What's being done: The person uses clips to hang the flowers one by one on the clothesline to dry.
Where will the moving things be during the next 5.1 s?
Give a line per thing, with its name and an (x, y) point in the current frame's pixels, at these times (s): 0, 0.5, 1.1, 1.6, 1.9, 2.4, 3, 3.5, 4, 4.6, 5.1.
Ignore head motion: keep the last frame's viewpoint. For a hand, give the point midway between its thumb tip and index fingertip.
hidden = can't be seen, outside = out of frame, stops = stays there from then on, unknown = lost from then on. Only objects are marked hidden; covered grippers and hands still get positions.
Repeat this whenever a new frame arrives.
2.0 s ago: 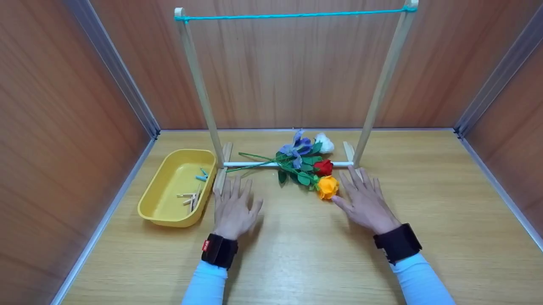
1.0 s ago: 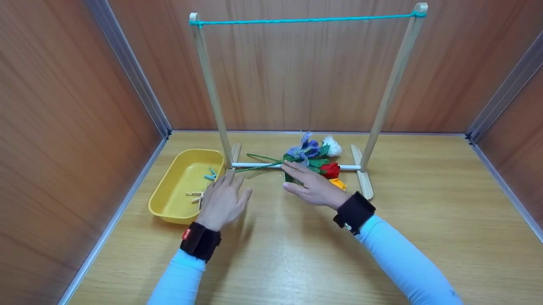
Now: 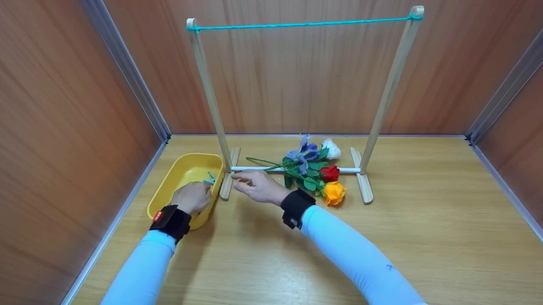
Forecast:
white clip with hook: hidden hidden hidden hidden (222, 173) (250, 180) (272, 186) (278, 186) (279, 193) stops
left hand: (206, 194) (201, 202) (200, 200) (202, 180) (218, 174) (242, 176) (266, 181) (278, 177) (281, 193) (277, 199) (273, 195)
right hand: (228, 181) (219, 184) (214, 190) (221, 187) (229, 182) (247, 180) (266, 191) (279, 194) (283, 197) (288, 193) (302, 176)

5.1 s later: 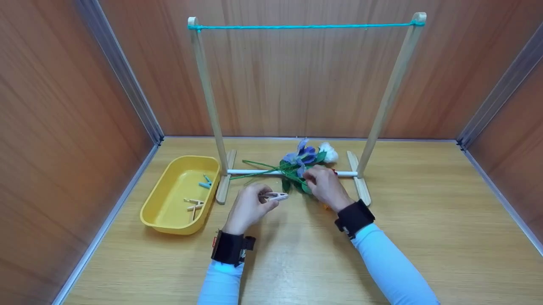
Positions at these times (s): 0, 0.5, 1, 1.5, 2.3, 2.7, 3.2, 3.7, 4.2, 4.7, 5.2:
orange artificial rose: (309, 186) (317, 184) (315, 179) (310, 167) (327, 171) (327, 186) (327, 196) (327, 197) (326, 199) (326, 199) (333, 199)
white clip with hook: (277, 197) (276, 196) (275, 196) (274, 195) (270, 192) stops
left hand: (272, 199) (272, 199) (270, 199) (270, 198) (266, 194) stops
right hand: (301, 179) (300, 184) (303, 177) (307, 167) (327, 170) (328, 186) (329, 198) (329, 200) (322, 190) (296, 194) (287, 196)

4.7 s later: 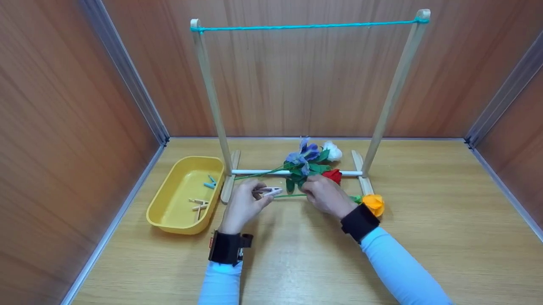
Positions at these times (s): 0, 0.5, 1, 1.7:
right hand: (299, 193) (291, 196) (292, 195) (289, 183)

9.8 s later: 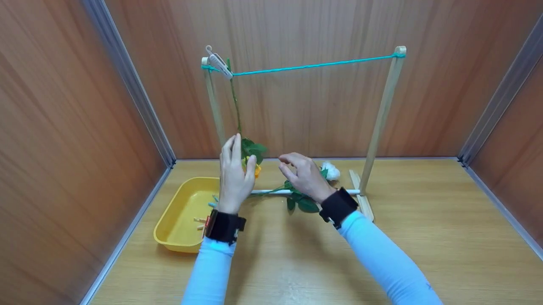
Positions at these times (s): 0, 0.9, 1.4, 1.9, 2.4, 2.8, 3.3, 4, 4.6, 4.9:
pink clothespin: (202, 227) (202, 227) (202, 227) (202, 227) (202, 227) hidden hidden hidden (209, 204) (218, 201)
left hand: (242, 145) (266, 188) (264, 196) (255, 198) (233, 197) (211, 207) (204, 227) (203, 227) (207, 205) (221, 199)
right hand: (274, 163) (302, 192) (296, 202) (283, 205) (261, 202) (246, 201) (234, 202) (234, 203) (246, 201) (254, 199)

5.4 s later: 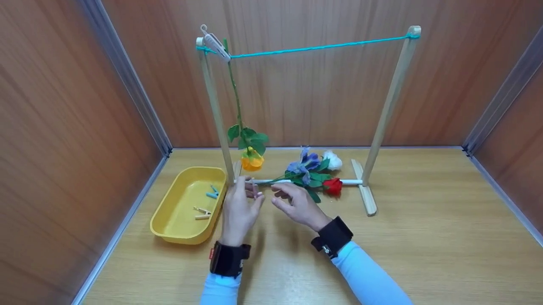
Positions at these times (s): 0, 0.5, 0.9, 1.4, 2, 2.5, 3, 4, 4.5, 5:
pink clothespin: (254, 189) (272, 195) (278, 205) (276, 213) stops
red artificial rose: (319, 185) (319, 185) (319, 185) (319, 185) (319, 185) (318, 184) (319, 186) (320, 187) (324, 191) (336, 196)
left hand: (254, 188) (270, 195) (272, 204) (269, 216) stops
right hand: (267, 194) (271, 204) (275, 210) (276, 216) (291, 204) (288, 191) (292, 192) (288, 192) (293, 194) (301, 200)

